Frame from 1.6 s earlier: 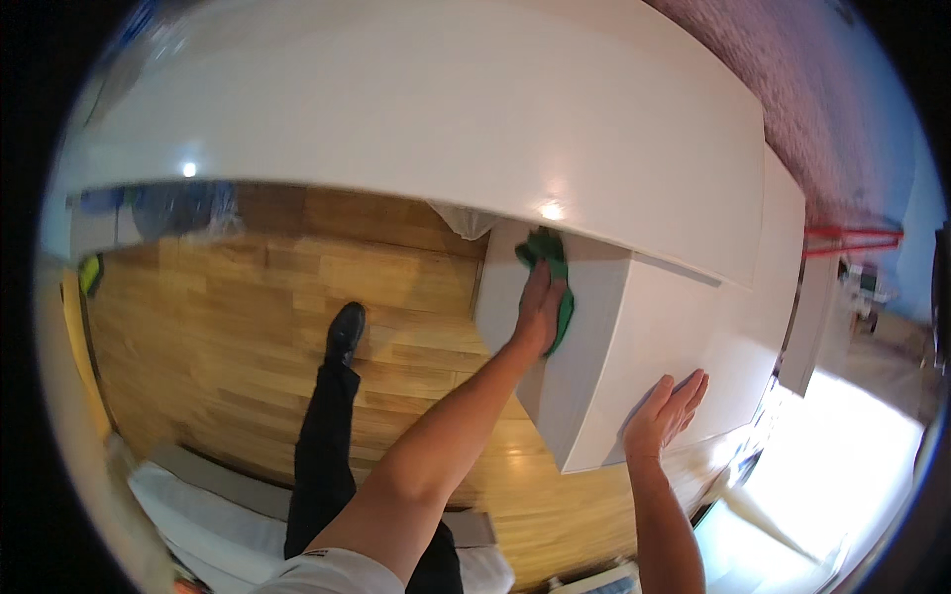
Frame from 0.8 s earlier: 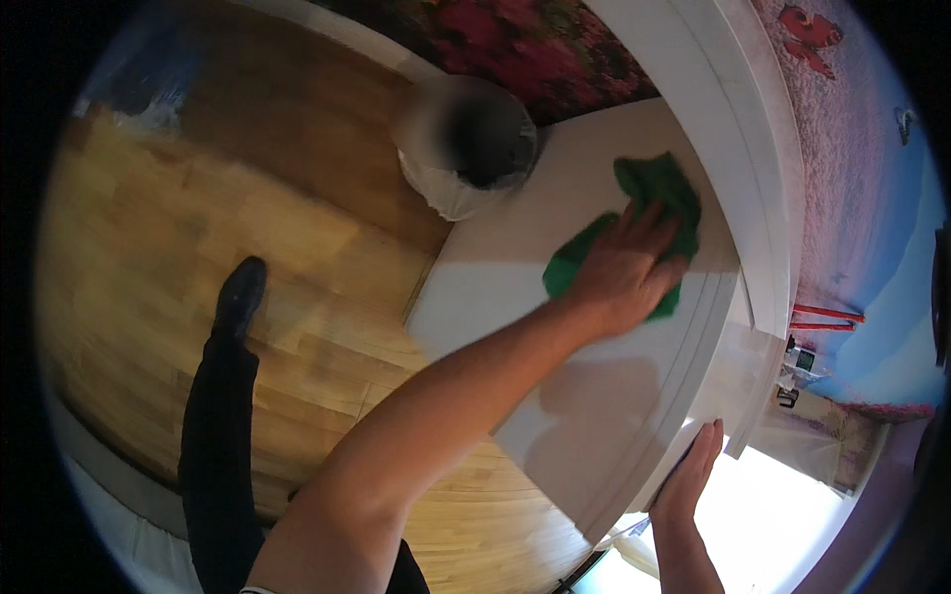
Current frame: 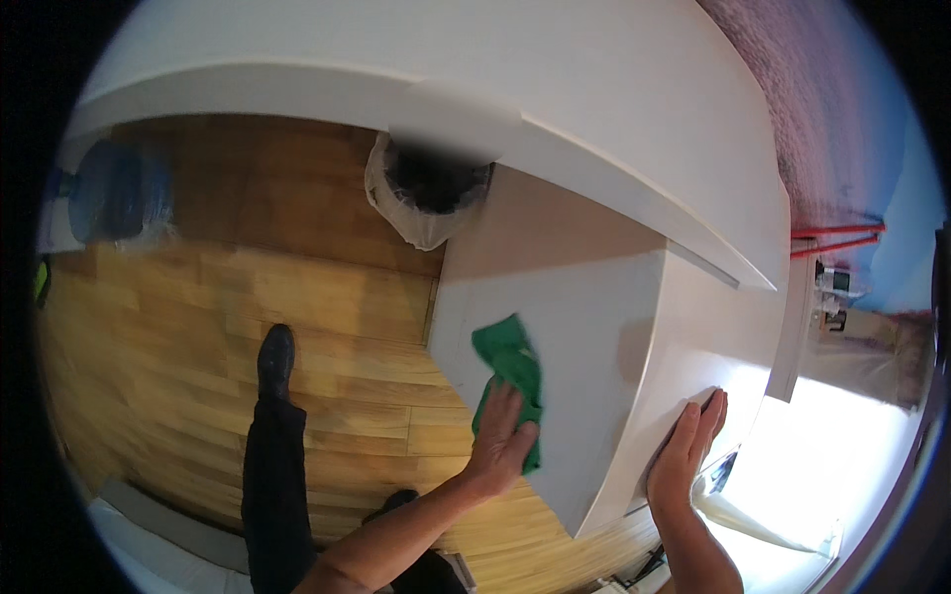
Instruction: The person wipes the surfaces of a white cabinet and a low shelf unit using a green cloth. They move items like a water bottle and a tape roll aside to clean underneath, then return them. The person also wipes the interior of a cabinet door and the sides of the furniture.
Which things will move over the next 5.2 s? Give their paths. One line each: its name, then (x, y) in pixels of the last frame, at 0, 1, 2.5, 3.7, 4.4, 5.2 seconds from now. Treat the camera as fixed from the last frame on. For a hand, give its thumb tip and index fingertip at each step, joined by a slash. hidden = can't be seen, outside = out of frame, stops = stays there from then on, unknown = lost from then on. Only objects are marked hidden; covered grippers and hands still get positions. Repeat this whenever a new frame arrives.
green cloth: (510, 383) (464, 389) (184, 392) (492, 19) (689, 258) (103, 179)
left hand: (528, 416)/(520, 368) (476, 385)/(477, 376) (157, 270)/(238, 330) (84, 303)/(70, 190) (73, 235)/(87, 144) unknown
right hand: (695, 410)/(718, 392) (668, 420)/(709, 403) (604, 400)/(629, 367) outside (701, 256)/(733, 273) (125, 152)/(132, 173)

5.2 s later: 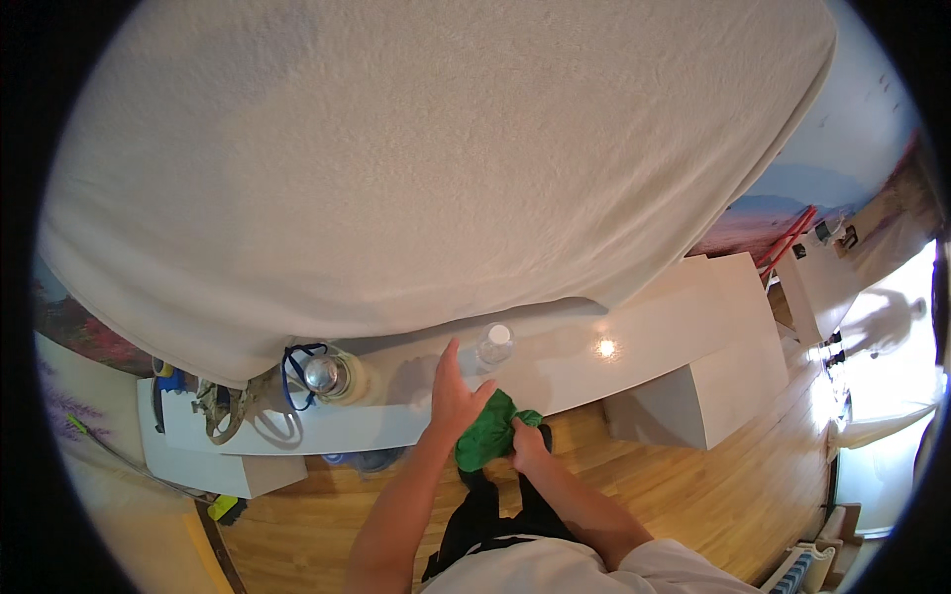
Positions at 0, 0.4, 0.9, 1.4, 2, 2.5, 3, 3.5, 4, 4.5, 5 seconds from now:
green cloth: (489, 431) (574, 375) (503, 346) (475, 401) (516, 373) (609, 381) (682, 429) (660, 457) (636, 503) (621, 529) (567, 436)
clear plastic water bottle: (489, 350) (485, 354) (402, 499) (398, 490) (438, 447) (543, 364) (563, 312) (580, 308) stops
cream thermos with steel lid and blue strap: (333, 376) (333, 376) (333, 376) (333, 376) (333, 376) (333, 376) (333, 376) (333, 376) (337, 374) (397, 344) (443, 327)
left hand: (487, 384)/(452, 343) (500, 368)/(473, 340) (424, 502)/(389, 487) (423, 496)/(390, 477) (449, 460)/(420, 432) (555, 375)/(534, 347) (578, 323)/(546, 294) (411, 405)/(363, 412) (379, 391)/(348, 376) (430, 367)/(406, 343) (445, 364)/(419, 327)
right hand: (515, 416)/(508, 422) (555, 404)/(573, 382) (449, 339)/(463, 323) (488, 430)/(490, 399) (496, 396)/(496, 372) (620, 405)/(614, 390) (688, 435)/(690, 426) (668, 456)/(668, 450) (624, 497)/(624, 494) (625, 522)/(626, 519) (592, 446)/(591, 432)

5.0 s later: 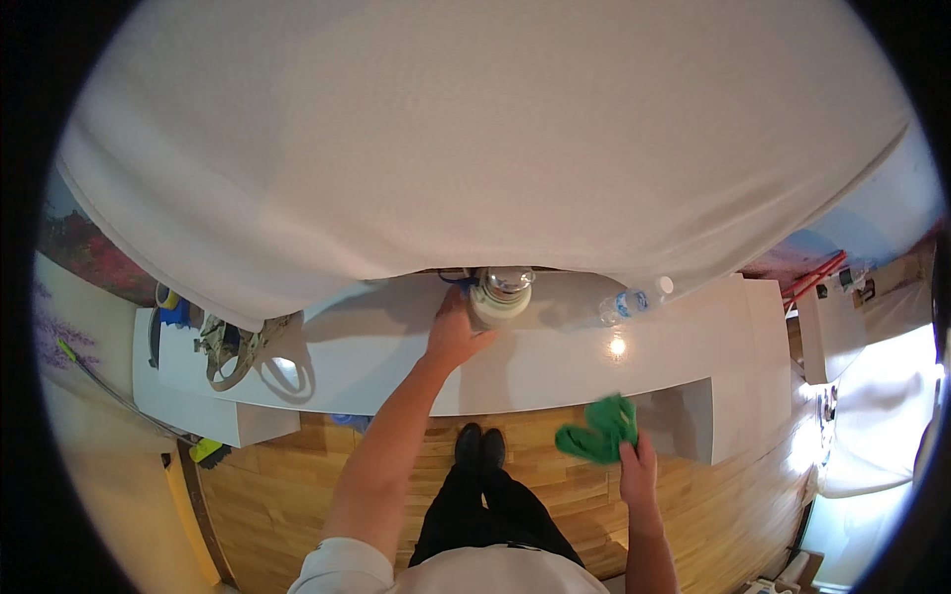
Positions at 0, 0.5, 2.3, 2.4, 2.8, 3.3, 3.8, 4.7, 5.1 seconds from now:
green cloth: (599, 429) (545, 299) (424, 375) (451, 375) (595, 368) (419, 395) (611, 405) (337, 423) (376, 465)
left hand: (488, 335)/(467, 292) (432, 417)/(404, 379) (326, 437)/(311, 387) (327, 438)/(311, 387) (326, 446)/(312, 390) (303, 442)/(298, 385) (317, 444)/(313, 385) (241, 398)/(222, 368) (238, 365)/(224, 316)
right hand: (623, 444)/(623, 429) (530, 311)/(537, 286) (429, 403)/(431, 374) (450, 401)/(457, 374) (568, 374)/(593, 366) (422, 426)/(424, 404) (610, 399)/(605, 395) (362, 412)/(358, 406) (401, 459)/(388, 451)

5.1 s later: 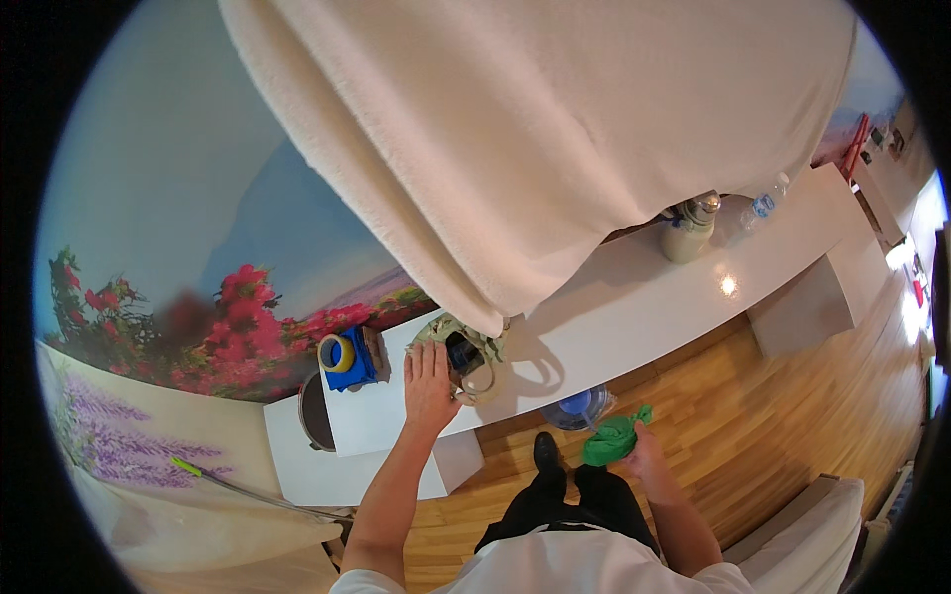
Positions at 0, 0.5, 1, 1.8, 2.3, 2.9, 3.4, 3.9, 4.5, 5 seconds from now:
green cloth: (614, 438) (645, 445) (653, 444) (666, 443) (689, 412) (720, 292) (568, 373) (735, 285) (596, 392) (449, 446)
beige patterned handbag: (458, 353) (462, 350) (481, 354) (601, 304) (616, 269) stops
left hand: (459, 391)/(436, 344) (458, 341)/(452, 328) (483, 330)/(481, 319) (609, 238)/(606, 243) (581, 196)/(571, 214) (580, 359)/(560, 331) (491, 419)/(469, 397) (503, 416)/(478, 394) (499, 427)/(486, 400) (420, 456)/(411, 439)
right hand: (636, 420)/(621, 420) (662, 432)/(648, 432) (662, 431)/(646, 432) (670, 436)/(657, 436) (683, 415)/(669, 411) (692, 317)/(702, 300) (537, 405)/(527, 384) (735, 297)/(753, 295) (608, 380)/(597, 371) (502, 418)/(489, 417)

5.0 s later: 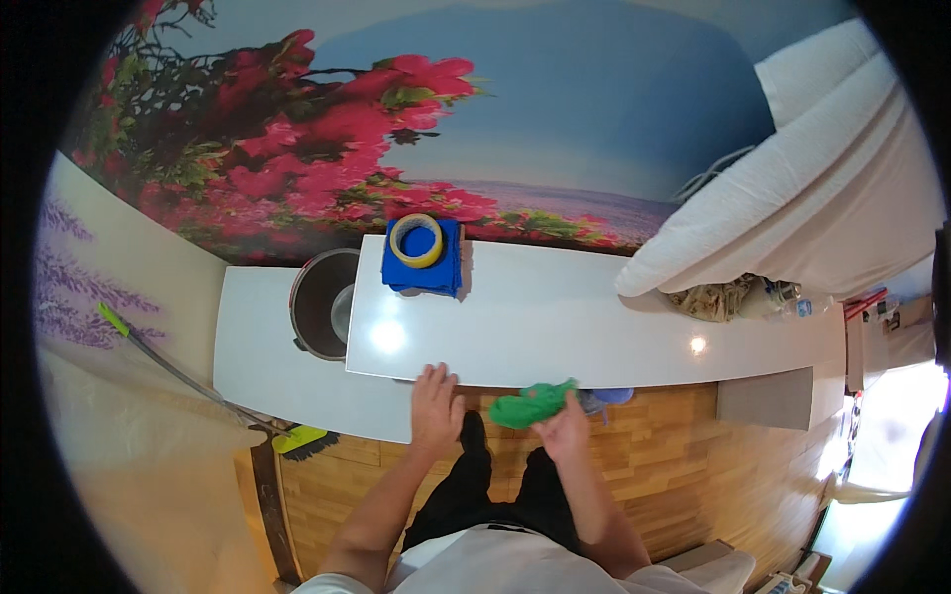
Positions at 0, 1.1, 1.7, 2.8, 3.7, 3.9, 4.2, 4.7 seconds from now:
green cloth: (530, 404) (613, 288) (615, 323) stops
stack of box, blue cloth and tape roll: (422, 252) (422, 252) (422, 252) (422, 252) (435, 255) (452, 261) (526, 271) (574, 275)
left hand: (459, 400)/(456, 377) (431, 418)/(433, 374) (431, 419)/(434, 375) (444, 402)/(435, 367) (424, 252)/(417, 261) (441, 262)/(427, 266) (518, 266)/(495, 273) (550, 279)/(525, 279)
right hand: (573, 387)/(551, 381) (587, 291)/(604, 274) (601, 340)/(613, 312) (603, 340)/(614, 312) (464, 251)/(462, 255) (482, 258)/(479, 259) (559, 268)/(553, 272) (605, 310)/(615, 296)

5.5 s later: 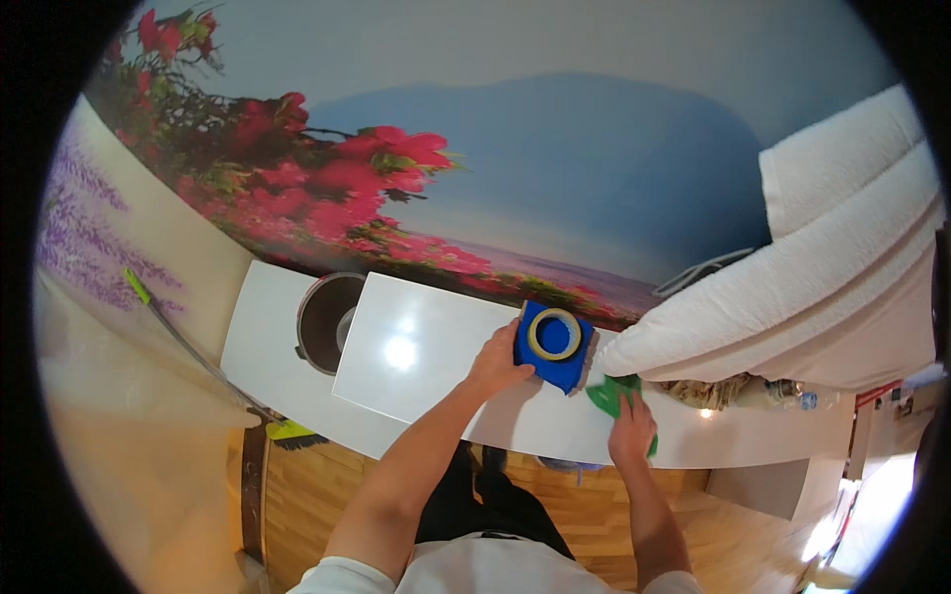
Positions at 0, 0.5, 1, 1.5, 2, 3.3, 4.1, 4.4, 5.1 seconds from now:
green cloth: (621, 407) (596, 437) (503, 347) (514, 345) (398, 303) (337, 376) (613, 445) (666, 451) (442, 414)
stack of box, blue cloth and tape roll: (554, 343) (587, 354) stops
left hand: (529, 370)/(508, 318) (569, 384)/(548, 335) (420, 433)/(411, 418) (392, 504)/(389, 500) (357, 529)/(360, 530) (331, 527)/(335, 530) (336, 501)/(337, 507) (345, 500)/(348, 505) (346, 507)/(351, 511)
right hand: (620, 419)/(624, 396) (607, 454)/(605, 435) (512, 380)/(518, 349) (503, 372)/(522, 343) (403, 312)/(417, 287) (363, 405)/(349, 377) (595, 462)/(618, 437) (649, 449)/(666, 442) (458, 412)/(477, 402)

